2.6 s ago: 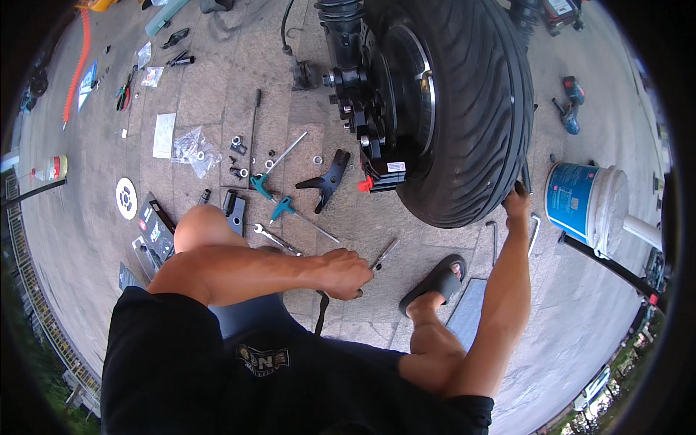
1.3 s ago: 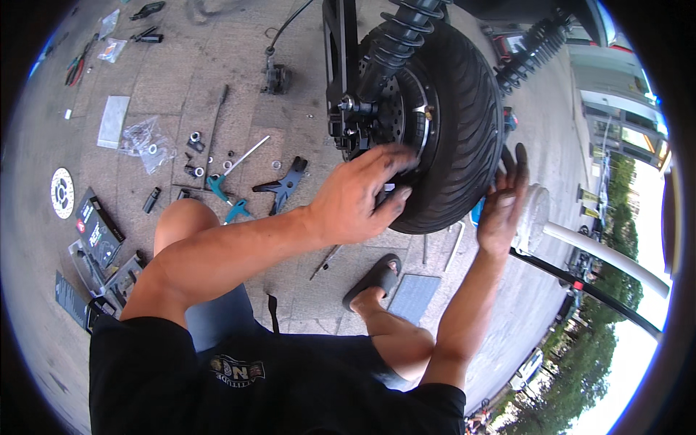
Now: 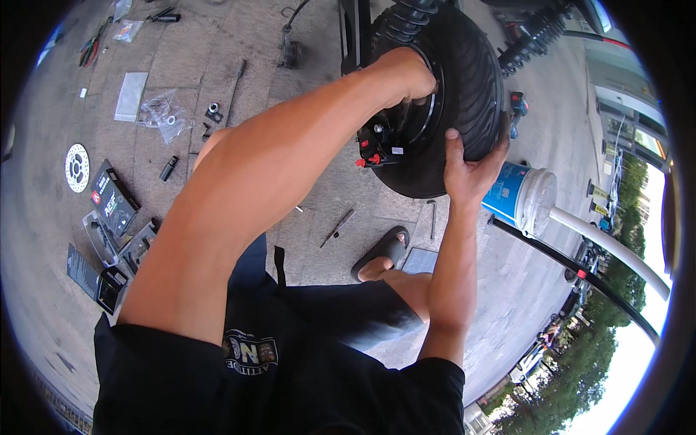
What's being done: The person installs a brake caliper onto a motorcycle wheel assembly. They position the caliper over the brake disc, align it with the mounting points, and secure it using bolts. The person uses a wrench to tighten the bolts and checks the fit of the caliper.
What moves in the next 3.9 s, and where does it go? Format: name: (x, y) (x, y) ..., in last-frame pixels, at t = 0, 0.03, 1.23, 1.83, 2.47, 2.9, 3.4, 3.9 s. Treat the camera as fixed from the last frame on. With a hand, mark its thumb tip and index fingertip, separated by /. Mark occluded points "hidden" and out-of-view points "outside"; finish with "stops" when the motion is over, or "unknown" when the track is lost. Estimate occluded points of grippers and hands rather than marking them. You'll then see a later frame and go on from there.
black motorcycle wheel with treaded tire: (438, 103) (438, 103) (430, 103) (436, 101) (434, 120) (434, 120) (428, 127) (446, 134)
left hand: (428, 91)/(424, 94) (427, 91)/(423, 93) (420, 90)/(414, 95) (412, 119)/(420, 90) (298, 93)/(298, 92) (319, 94)/(318, 93) (309, 89)/(306, 87) (279, 87)/(281, 85)
right hand: (451, 132)/(505, 119) (451, 132)/(505, 118) (450, 151)/(498, 140) (397, 186)/(438, 180) (478, 207)/(492, 199) (463, 219)/(487, 204) (402, 187)/(452, 178) (526, 41)/(525, 46)

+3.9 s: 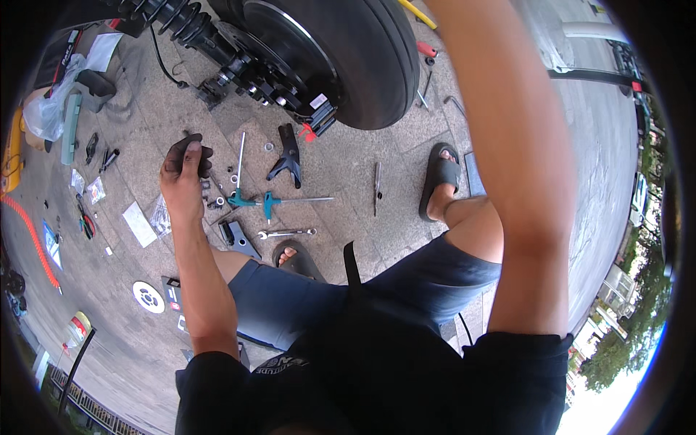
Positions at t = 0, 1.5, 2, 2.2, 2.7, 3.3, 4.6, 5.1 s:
black motorcycle wheel with treaded tire: (337, 46) (349, 64) (373, 108) (373, 111) (361, 110) (369, 119) (366, 66) (363, 66)
left hand: (197, 145)/(201, 139) (219, 123)/(222, 120) (230, 124)/(232, 122) (235, 125)/(236, 123) (239, 125)/(239, 121) (255, 139)/(254, 133) (381, 110)/(329, 90) (382, 123)/(331, 108)

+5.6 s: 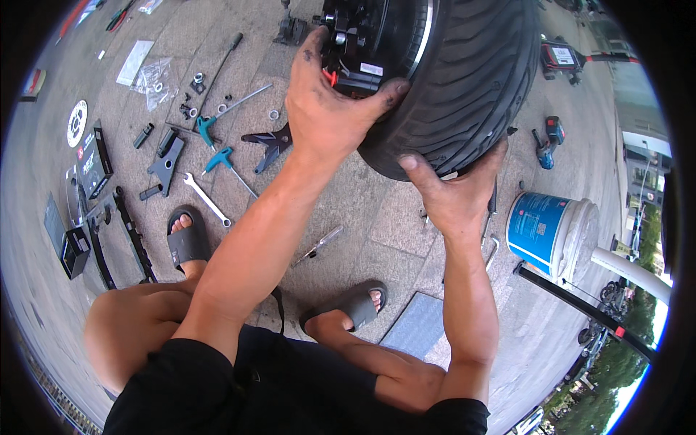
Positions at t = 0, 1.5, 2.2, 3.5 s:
black motorcycle wheel with treaded tire: (448, 76) (445, 67) (442, 60) (443, 49)
left hand: (398, 89)/(329, 36) (385, 102)/(325, 25) (370, 105)/(322, 31) (377, 114)/(319, 35)
right hand: (400, 161)/(489, 117) (390, 159)/(481, 115) (391, 167)/(480, 122) (387, 181)/(484, 140)

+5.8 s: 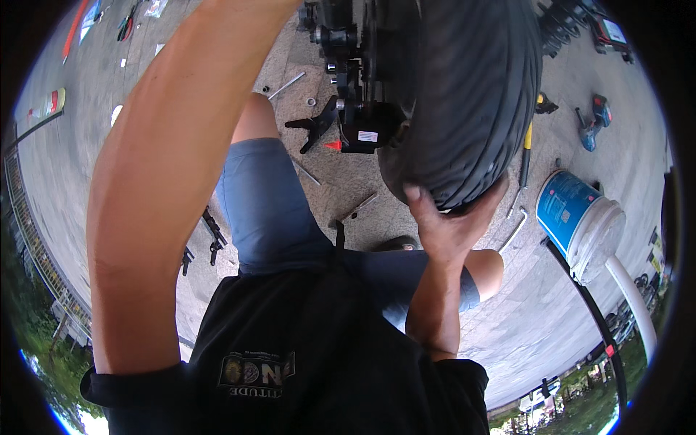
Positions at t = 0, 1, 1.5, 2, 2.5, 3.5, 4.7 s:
black motorcycle wheel with treaded tire: (451, 92) (458, 82) (461, 82) (462, 82) (462, 83) (394, 63) (394, 63)
right hand: (400, 191)/(500, 160) (485, 180)/(483, 174) (434, 194)/(444, 186) (433, 194)/(443, 184) (418, 195)/(438, 176) (489, 159)/(493, 149) (482, 156)/(482, 159)

